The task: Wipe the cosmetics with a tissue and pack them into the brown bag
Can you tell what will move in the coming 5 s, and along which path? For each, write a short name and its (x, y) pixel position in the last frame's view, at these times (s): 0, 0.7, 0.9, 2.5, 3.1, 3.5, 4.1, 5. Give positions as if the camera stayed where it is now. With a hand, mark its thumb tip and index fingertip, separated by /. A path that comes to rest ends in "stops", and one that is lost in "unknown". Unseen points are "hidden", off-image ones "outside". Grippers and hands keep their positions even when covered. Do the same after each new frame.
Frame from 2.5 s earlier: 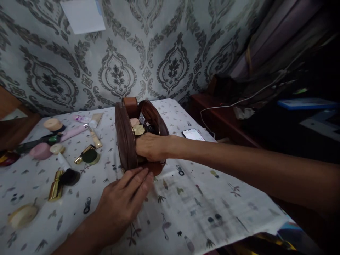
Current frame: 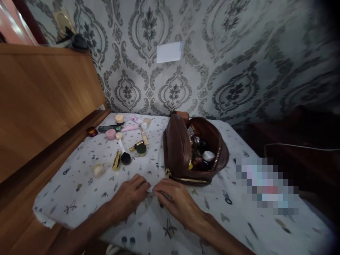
dark green bottle: (109, 129) (109, 129) (109, 129) (113, 127) (133, 146) (156, 170) (155, 183) (153, 168)
white tissue: (149, 190) hidden hidden hidden (129, 166) (143, 176) (169, 178) (148, 181)
right hand: (156, 191)/(152, 198) (141, 190)/(136, 189) (141, 189)/(137, 188) (142, 191)/(137, 190) (147, 179)/(149, 159) (152, 178)/(155, 171) (143, 185)/(149, 174) (163, 181)/(164, 167)

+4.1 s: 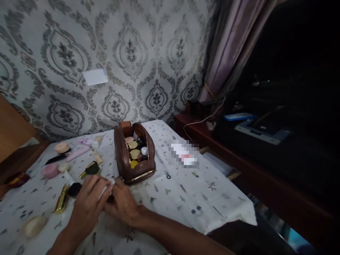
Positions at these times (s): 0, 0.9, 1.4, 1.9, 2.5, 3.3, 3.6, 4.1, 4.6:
dark green bottle: (110, 196) (110, 181) (108, 191) (114, 185) (96, 188) (91, 186) (91, 184) (99, 188) (105, 191)
white tissue: (110, 183) (102, 198) (101, 201) (101, 204) (80, 202) (71, 181) (79, 176) (92, 179) (98, 177)
left hand: (109, 187)/(113, 188) (110, 193)/(108, 190) (110, 197)/(108, 189) (110, 201)/(105, 193) (84, 181)/(84, 179) (73, 173)/(84, 167) (80, 175)/(85, 164) (94, 181)/(99, 172) (103, 185)/(108, 174)
right hand: (94, 205)/(101, 191) (106, 189)/(106, 176) (100, 198)/(101, 185) (106, 190)/(112, 180) (105, 192)/(102, 180) (96, 200)/(98, 193) (97, 198)/(99, 193) (101, 192)/(103, 183) (105, 185)/(107, 186)

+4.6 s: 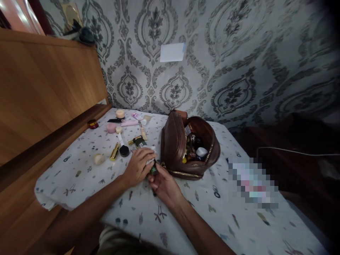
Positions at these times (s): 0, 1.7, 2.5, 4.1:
dark green bottle: (153, 169) (218, 111) hidden (187, 128)
white tissue: (149, 153) (185, 129) hidden (149, 147)
left hand: (152, 162)/(158, 155) (203, 110)/(192, 116) (179, 139)/(185, 134) (153, 148)/(157, 141)
right hand: (155, 163)/(153, 165) (305, 110)/(294, 102) (184, 127)/(182, 126) (195, 126)/(197, 139)

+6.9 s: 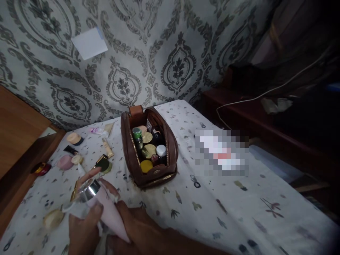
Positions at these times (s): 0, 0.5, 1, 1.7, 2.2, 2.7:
pink tube with silver cap: (108, 210) (92, 218) (111, 227) (114, 254) (112, 251) (96, 230)
white tissue: (78, 208) (72, 235) (95, 213) (94, 217) (73, 235) (49, 228)
left hand: (105, 193)/(98, 176) (101, 218)/(99, 201) (101, 206)/(108, 201) (102, 208)/(102, 197) (88, 203)/(94, 198) (68, 202)/(81, 198)
right hand: (109, 246)/(110, 215) (99, 251)/(104, 213) (103, 240)/(105, 203) (96, 249)/(92, 233) (109, 234)/(108, 220) outside/(98, 227)

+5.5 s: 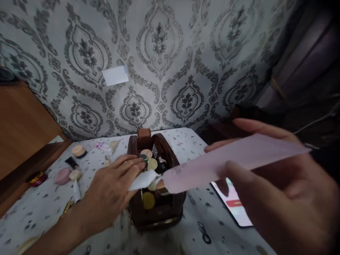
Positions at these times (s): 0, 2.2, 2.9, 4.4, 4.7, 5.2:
pink tube with silver cap: (228, 163) (146, 153) (146, 150) (142, 151) stops
white tissue: (143, 180) hidden (144, 180) (106, 170) (107, 167) hidden
right hand: (215, 162)/(230, 125) (151, 154)/(146, 155) (152, 151)/(148, 150) outside outside outside

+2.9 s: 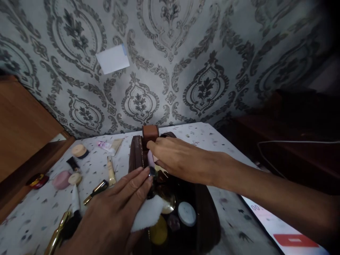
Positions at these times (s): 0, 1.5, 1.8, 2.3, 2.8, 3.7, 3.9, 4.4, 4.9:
black tube with silver cap: (73, 164) (73, 164) (73, 164) hidden hidden outside outside outside outside
white tissue: (148, 212) (105, 176) (107, 172) hidden hidden outside outside outside outside
left hand: (138, 210)/(154, 180) (97, 181)/(109, 173) (103, 178)/(109, 169) (76, 165)/(73, 161) unknown

